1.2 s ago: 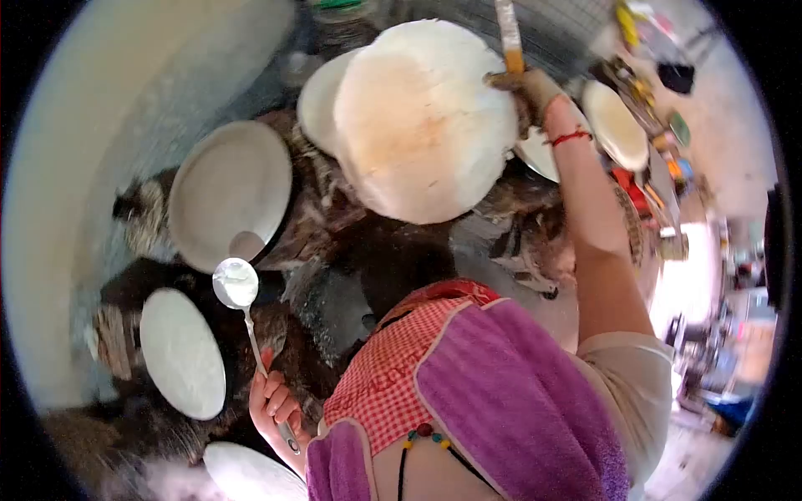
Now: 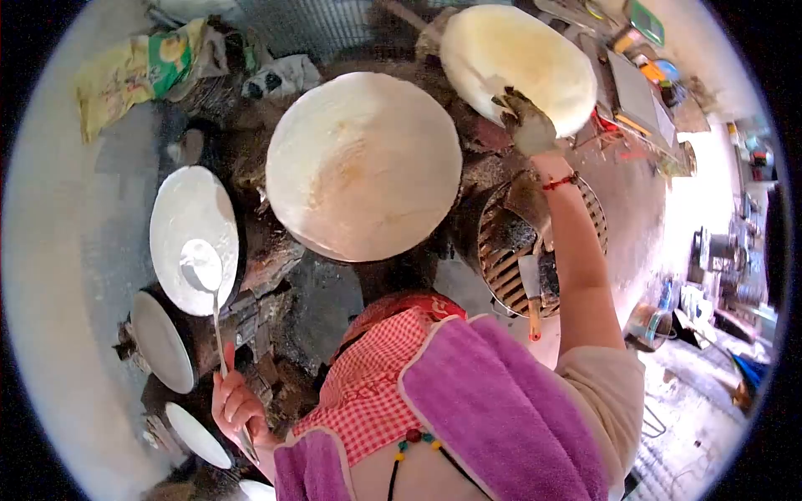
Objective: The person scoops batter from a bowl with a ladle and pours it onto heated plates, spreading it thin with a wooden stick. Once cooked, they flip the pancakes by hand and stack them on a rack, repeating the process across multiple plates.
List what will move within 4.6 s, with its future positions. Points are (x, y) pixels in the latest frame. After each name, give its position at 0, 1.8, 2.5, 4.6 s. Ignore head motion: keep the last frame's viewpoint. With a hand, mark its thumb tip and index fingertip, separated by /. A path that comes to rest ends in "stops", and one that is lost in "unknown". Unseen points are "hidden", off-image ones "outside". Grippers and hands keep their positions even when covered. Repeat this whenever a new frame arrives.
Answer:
metal ladle: (217, 323) (240, 377) (322, 273) (197, 346)
flat wooden spreading stick: (432, 35) hidden (435, 96) (211, 395)
large cooked pancake: (363, 165) (513, 3) (516, 65) (516, 65)
greasy brown wiping glove: (528, 200) (528, 200) hidden (285, 201)
left hand: (213, 381)/(230, 348) (249, 412)/(261, 387) (296, 352)/(323, 312) (196, 397)/(195, 381)
right hand: (501, 116)/(498, 94) outside (509, 171)/(499, 143) (273, 225)/(271, 209)

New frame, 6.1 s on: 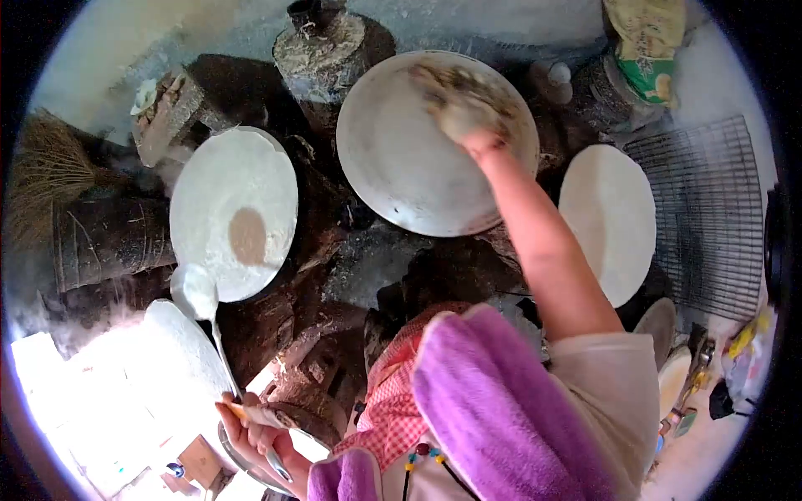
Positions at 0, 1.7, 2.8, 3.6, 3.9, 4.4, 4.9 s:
metal ladle: (219, 344) (497, 413) (320, 500) (312, 500) outside outside outside
flat wooden spreading stick: (251, 413) hidden (305, 483) (323, 481) outside (343, 492) (317, 485)
greasy brown wiping glove: (461, 93) (604, 442) hidden hidden hidden hidden hidden
left hand: (215, 406)/(222, 389) (450, 459)/(480, 459) outside/(335, 500) outside/(325, 498) outside outside outside
right hand: (425, 115)/(423, 102) (580, 450)/(584, 449) outside/(331, 482) (360, 486)/(346, 479) outside (378, 485)/(368, 477) (385, 497)/(367, 480)

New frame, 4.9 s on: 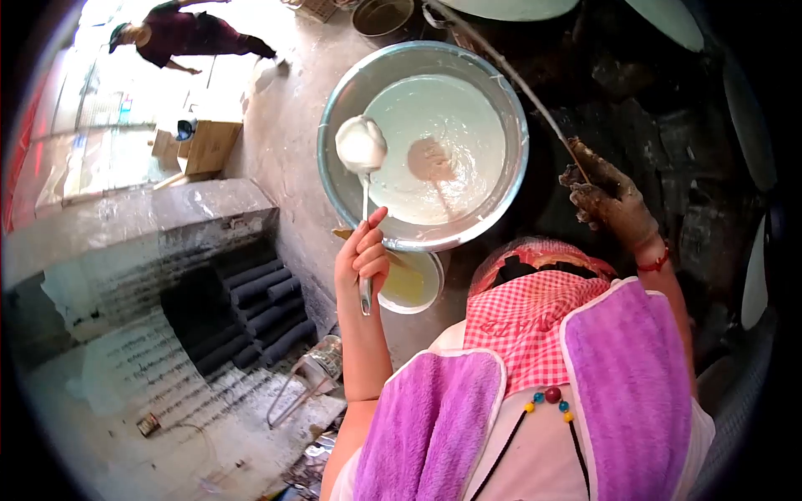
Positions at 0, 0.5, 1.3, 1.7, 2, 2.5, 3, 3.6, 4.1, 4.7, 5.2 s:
metal ladle: (365, 200) (592, 193) (695, 440) (709, 417) hidden hidden hidden hidden hidden hidden (750, 352)
flat wooden spreading stick: (516, 81) (669, 212) (668, 428) (669, 436) (697, 432) (699, 424) (693, 442) (719, 412) (714, 407) (706, 424) (719, 397)
left hand: (361, 226)/(381, 212) (540, 214)/(566, 231) (694, 442)/(687, 440) (703, 419)/(703, 414) (735, 396)/(733, 395) unknown
right hand: (585, 190)/(577, 151) (635, 298)/(644, 281) (645, 412)/(641, 412) (660, 410)/(653, 416) (692, 414)/(687, 418) (686, 410)/(677, 416) (687, 432)/(681, 433) (696, 415)/(694, 414) (679, 429)/(682, 426) (682, 437)/(685, 432) (688, 421)/(689, 419)

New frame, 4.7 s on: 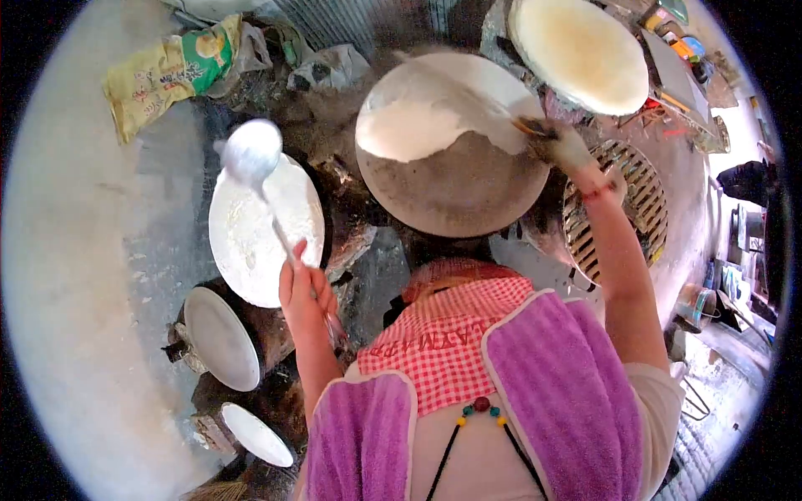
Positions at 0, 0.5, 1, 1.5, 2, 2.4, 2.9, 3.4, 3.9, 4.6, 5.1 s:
metal ladle: (278, 228) (352, 215) (408, 260) (226, 299) (220, 313) (259, 324) (349, 304) (408, 216) (439, 279) (200, 376) (212, 341)
flat wooden spreading stick: (470, 96) (434, 159) (560, 223) (389, 201) (487, 181) (518, 181) (579, 168) (496, 177) (449, 195) (321, 259) (233, 324)
left hand: (300, 261)/(304, 242) (359, 268)/(344, 241) (385, 297)/(389, 270) (237, 319)/(251, 302) (233, 335)/(244, 317) (277, 346)/(287, 325) (374, 333)/(379, 309) (410, 241)/(416, 225) (444, 268)/(454, 274) (201, 386)/(207, 367) (211, 346)/(218, 337)
right hand: (523, 143)/(513, 132) (503, 193)/(499, 174) (494, 286)/(508, 281) (388, 259)/(391, 254) (493, 251)/(504, 255) (549, 252)/(562, 245) (579, 243)/(579, 216) (502, 243)/(506, 221) (473, 272)/(472, 252) (384, 319)/(383, 295) (272, 357)/(270, 340)

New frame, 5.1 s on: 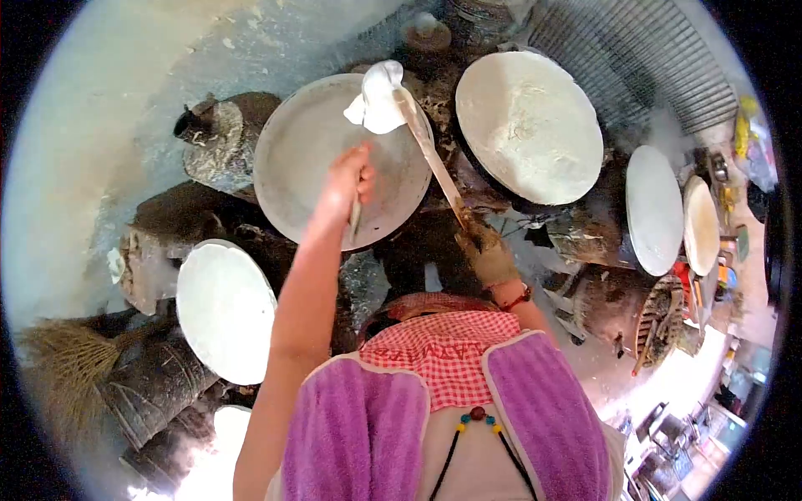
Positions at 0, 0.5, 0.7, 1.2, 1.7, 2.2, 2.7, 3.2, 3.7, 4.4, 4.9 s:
metal ladle: (363, 144) (249, 222) (195, 308) (214, 359) (251, 420) (245, 428) (227, 384) (287, 265) (385, 271) (270, 407) (283, 407)
flat wooden spreading stick: (431, 157) (326, 120) (394, 114) (335, 131) (313, 150) (322, 165) (345, 120) (343, 155) (434, 194) (391, 205) (420, 209)
left hand: (361, 149)/(369, 149) (255, 235)/(268, 222) (218, 327)/(223, 306) (235, 368)/(233, 348) (270, 420)/(260, 400) (270, 431)/(258, 411) (252, 388)/(247, 368) (320, 301)/(291, 283) (394, 328)/(380, 301) (283, 415)/(283, 395) (299, 417)/(296, 391)
right hand: (460, 234)/(466, 215) (361, 175)/(357, 155) (419, 181)/(425, 166) (383, 175)/(384, 160) (379, 168)/(374, 160) (405, 161)/(382, 148) (388, 130)/(371, 119) (396, 156)/(382, 143) (484, 250)/(486, 238) (447, 254)/(449, 264) (479, 234)/(485, 215)

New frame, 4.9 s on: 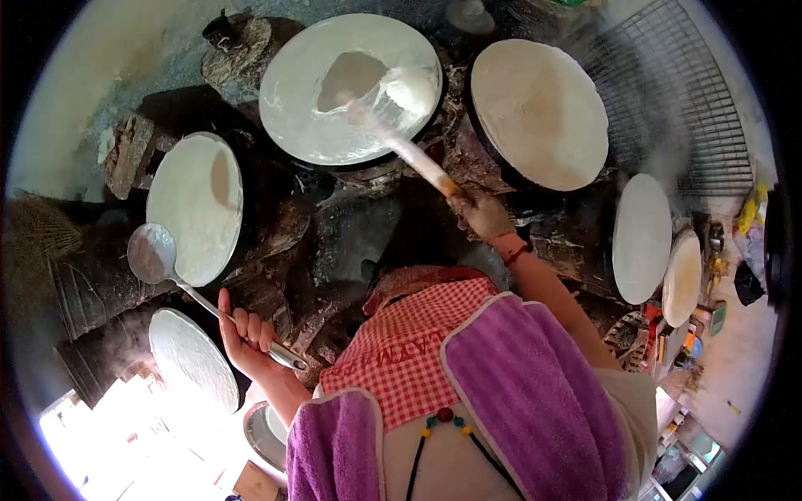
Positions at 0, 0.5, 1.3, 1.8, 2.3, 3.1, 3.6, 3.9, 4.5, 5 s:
metal ladle: (204, 302) (186, 305) (213, 273) (326, 191) (259, 193) (294, 173) (207, 243) (213, 267) (528, 138) (513, 153)
flat wooden spreading stick: (403, 148) (458, 75) (387, 72) (439, 133) (405, 152) (411, 165) (340, 34) (334, 144) (579, 176) (525, 142)
left hand: (217, 318)/(223, 289) (202, 322)/(205, 296) (222, 281)/(230, 262) (338, 192)/(344, 185) (257, 218)/(279, 195) (285, 170)/(311, 154) (200, 273)/(223, 250) (207, 297)/(227, 275) (530, 149)/(537, 157) (505, 158)/(524, 163)
right hand: (455, 189)/(466, 173) (474, 129)/(457, 117) (418, 117)/(413, 109) (456, 180)/(453, 164) (423, 195)/(422, 185) (435, 227)/(436, 205) (369, 71)/(372, 65) (405, 194)/(402, 173) (563, 245)/(574, 228) (547, 205)/(543, 185)

